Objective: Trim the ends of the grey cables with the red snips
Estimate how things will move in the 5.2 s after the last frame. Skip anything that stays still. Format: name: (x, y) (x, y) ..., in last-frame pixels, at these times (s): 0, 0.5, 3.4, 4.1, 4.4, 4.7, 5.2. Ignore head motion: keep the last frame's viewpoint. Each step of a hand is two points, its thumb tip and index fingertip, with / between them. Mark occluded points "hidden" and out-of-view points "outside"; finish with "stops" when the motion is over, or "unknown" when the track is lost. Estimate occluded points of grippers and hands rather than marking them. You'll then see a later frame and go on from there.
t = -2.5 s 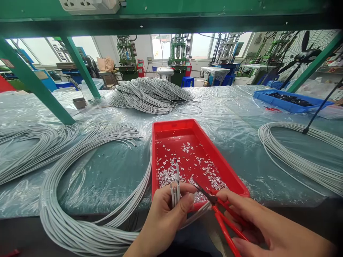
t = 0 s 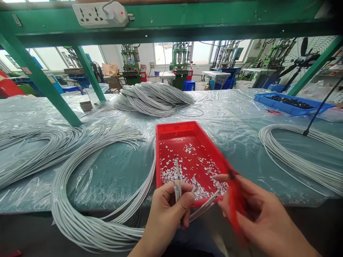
red-handled snips: (235, 200) (231, 205) hidden (240, 199) (243, 204) (251, 212) (231, 200)
bunch of grey cables: (178, 191) (183, 194) (183, 200) (186, 200) (188, 202) (187, 203) (183, 198)
left hand: (197, 190)/(194, 192) (199, 192)/(199, 198) (207, 201)/(195, 206) (195, 200)/(201, 212) (201, 205)/(203, 221) (204, 202)/(203, 215) (194, 190)/(198, 195)
right hand: (216, 198)/(212, 181) (203, 193)/(202, 199) unknown

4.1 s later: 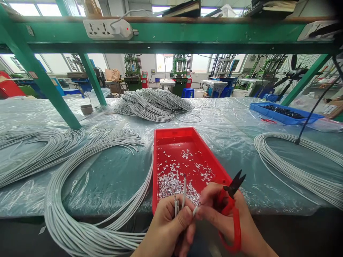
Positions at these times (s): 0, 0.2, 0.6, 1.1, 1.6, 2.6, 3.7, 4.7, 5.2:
red-handled snips: (232, 203) (234, 208) (241, 217) (225, 206) (213, 213) (230, 199) (221, 223) (252, 210) hidden
bunch of grey cables: (181, 205) (183, 206) (182, 207) (179, 203) (175, 198) (181, 196) (182, 203) (187, 220) (186, 223)
left hand: (190, 205)/(195, 217) (195, 209)/(197, 225) (198, 206)/(197, 219) (190, 195)/(193, 200) (195, 188)/(190, 193) (197, 191)/(192, 192) (201, 196)/(196, 204) (201, 212)/(198, 215) (203, 218)/(199, 225)
right hand: (191, 218)/(197, 207) (194, 225)/(200, 214) (201, 214)/(209, 219) (198, 191)/(200, 195) (223, 250)/(207, 194) (220, 205)/(217, 180) (224, 243)/(210, 228) (201, 230)/(195, 198) unknown

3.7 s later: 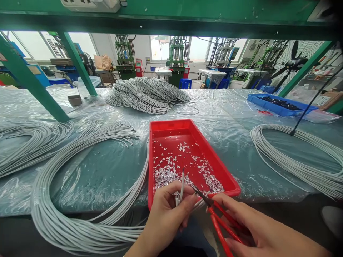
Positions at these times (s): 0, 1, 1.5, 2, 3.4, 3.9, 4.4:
red-handled snips: (218, 216) (252, 205) hidden hidden (237, 218) (236, 215) (236, 212)
bunch of grey cables: (179, 198) (184, 217) (183, 219) (184, 215) (200, 224) (199, 212) (199, 201)
left hand: (199, 191)/(193, 198) (199, 210)/(195, 210) (201, 214)/(196, 220) (200, 212)/(194, 218) (213, 215)/(203, 231) unknown
right hand: (221, 236)/(207, 220) (199, 227)/(192, 192) unknown

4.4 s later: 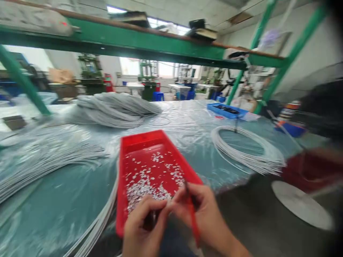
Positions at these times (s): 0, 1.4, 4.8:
red-handled snips: (191, 211) (187, 216) (176, 170)
bunch of grey cables: (161, 213) (144, 217) (136, 209)
left hand: (168, 204)/(165, 209) (163, 204)/(163, 201) (150, 201)/(150, 202)
right hand: (163, 203)/(174, 201) (194, 249)/(191, 229) (164, 181)/(170, 174)

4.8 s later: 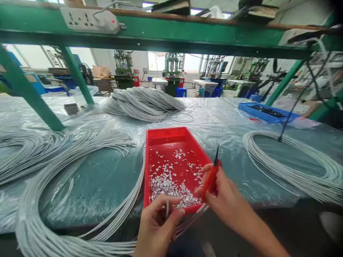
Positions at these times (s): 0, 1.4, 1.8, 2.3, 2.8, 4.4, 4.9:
red-handled snips: (212, 176) (211, 230) (226, 215) (214, 240) (217, 242) hidden hidden
bunch of grey cables: (168, 209) (170, 212) (176, 209) (181, 222) (183, 223) hidden hidden
left hand: (187, 206)/(181, 204) (188, 207)/(187, 210) (183, 207)/(193, 213) (193, 220)/(184, 229) (187, 223)/(177, 230) unknown
right hand: (199, 186)/(203, 178) (215, 251)/(215, 249) (223, 237)/(210, 195) outside/(197, 214) (218, 256)/(207, 229) unknown

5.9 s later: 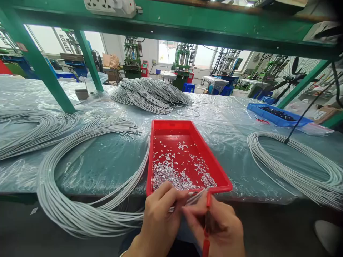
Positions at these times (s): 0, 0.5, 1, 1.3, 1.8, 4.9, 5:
red-handled snips: (207, 223) (214, 199) (207, 221) (209, 221) (227, 183) hidden (271, 208)
bunch of grey cables: (181, 204) (177, 201) (180, 203) (181, 202) (185, 213) (181, 187) (183, 196)
left hand: (185, 195)/(187, 202) (181, 194)/(182, 193) (189, 203)/(186, 202) (189, 199)/(188, 199) (203, 239)/(206, 230) (206, 190)/(194, 193) (212, 201)/(198, 203)
right hand: (190, 210)/(190, 220) (203, 191)/(199, 167) (215, 254)/(206, 230) (217, 240)/(210, 234) (221, 187)/(223, 188) unknown

